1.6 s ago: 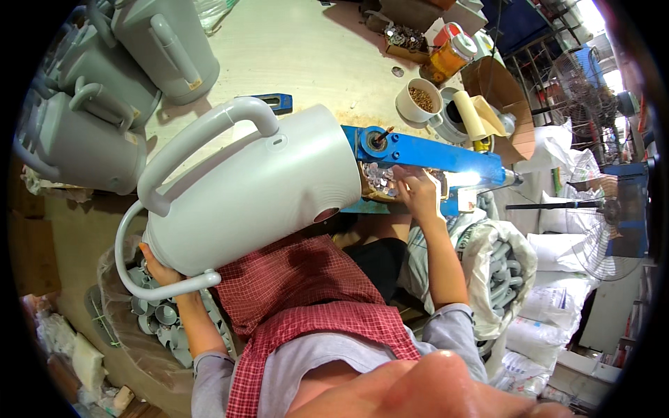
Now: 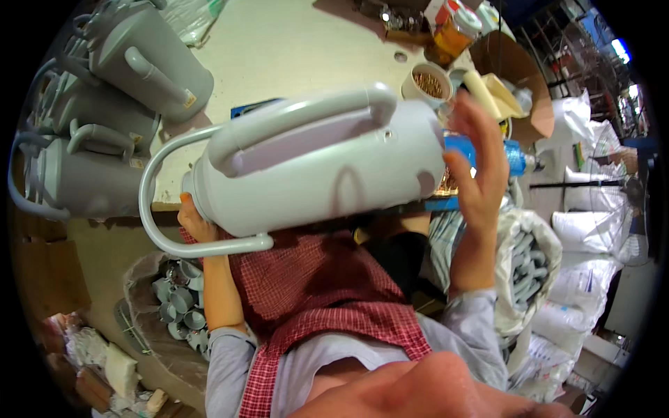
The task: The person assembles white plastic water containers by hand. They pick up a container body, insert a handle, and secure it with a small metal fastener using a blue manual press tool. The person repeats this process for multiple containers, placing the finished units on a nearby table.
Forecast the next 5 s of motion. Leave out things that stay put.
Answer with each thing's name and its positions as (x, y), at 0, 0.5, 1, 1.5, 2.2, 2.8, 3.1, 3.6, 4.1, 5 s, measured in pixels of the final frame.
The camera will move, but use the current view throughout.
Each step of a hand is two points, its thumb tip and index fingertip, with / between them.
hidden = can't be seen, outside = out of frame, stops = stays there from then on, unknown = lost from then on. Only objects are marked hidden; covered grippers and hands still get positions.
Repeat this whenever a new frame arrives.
grey plastic flask body with handles: (319, 170) (312, 175) (314, 169) (327, 163) (239, 203) (269, 267) (249, 277) (225, 317) (209, 309) (217, 310)
grey threaded base cap: hidden hidden hidden hidden hidden (406, 259) (376, 255) (338, 239) (314, 241) (314, 270)
left hand: (179, 193)/(208, 196) (171, 189)/(200, 183) (178, 180)/(198, 169) (208, 166)/(222, 150) (141, 257)/(154, 234) (179, 272)/(184, 252) (172, 300)/(169, 288) (160, 366)/(160, 340) (148, 366)/(145, 339) (148, 338)/(149, 321)
right hand: (443, 150)/(462, 101) (394, 130)/(384, 91) (390, 134)/(388, 99) (412, 165)/(425, 133) (500, 331)/(514, 326) (387, 311)/(426, 260) (367, 305)/(382, 258) (348, 287)/(330, 232) (335, 290)/(309, 229) (393, 276)/(290, 136)

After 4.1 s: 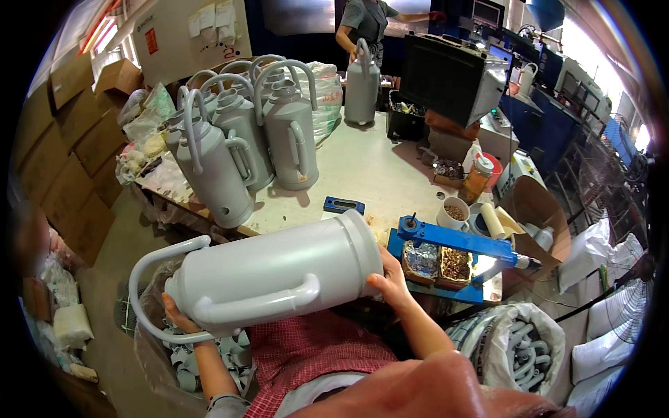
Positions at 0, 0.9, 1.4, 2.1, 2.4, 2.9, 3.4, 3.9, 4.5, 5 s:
grey plastic flask body with handles: (270, 274) (282, 272) (271, 270) (246, 310) (275, 313) (293, 308) (292, 305) (286, 310) (257, 176) (261, 174)
grey threaded base cap: (363, 251) (365, 249) (351, 244) (333, 340) (335, 358) (339, 370) (342, 367) (339, 371) (259, 235) (270, 220)
small barcode sticker: hidden hidden hidden hidden (323, 250) (347, 355) (334, 345) (330, 343) (276, 226) (286, 207)
left hand: (162, 294)/(177, 282) (180, 283)/(192, 275) (186, 277)/(196, 271) (160, 242)/(164, 258) (221, 244)/(222, 258) (239, 235)/(246, 242) (239, 235)/(244, 244) (239, 238)/(246, 246) (185, 177)/(176, 174) (216, 220)/(206, 213)
right hand: (366, 279)/(360, 252) (403, 231)/(372, 188) (383, 250)/(363, 208) (325, 249)/(328, 238) (321, 250)/(326, 245) (344, 348)/(336, 335) (328, 336)/(327, 323) (346, 384)/(324, 351) (267, 197)/(277, 201) (284, 207)/(292, 192)

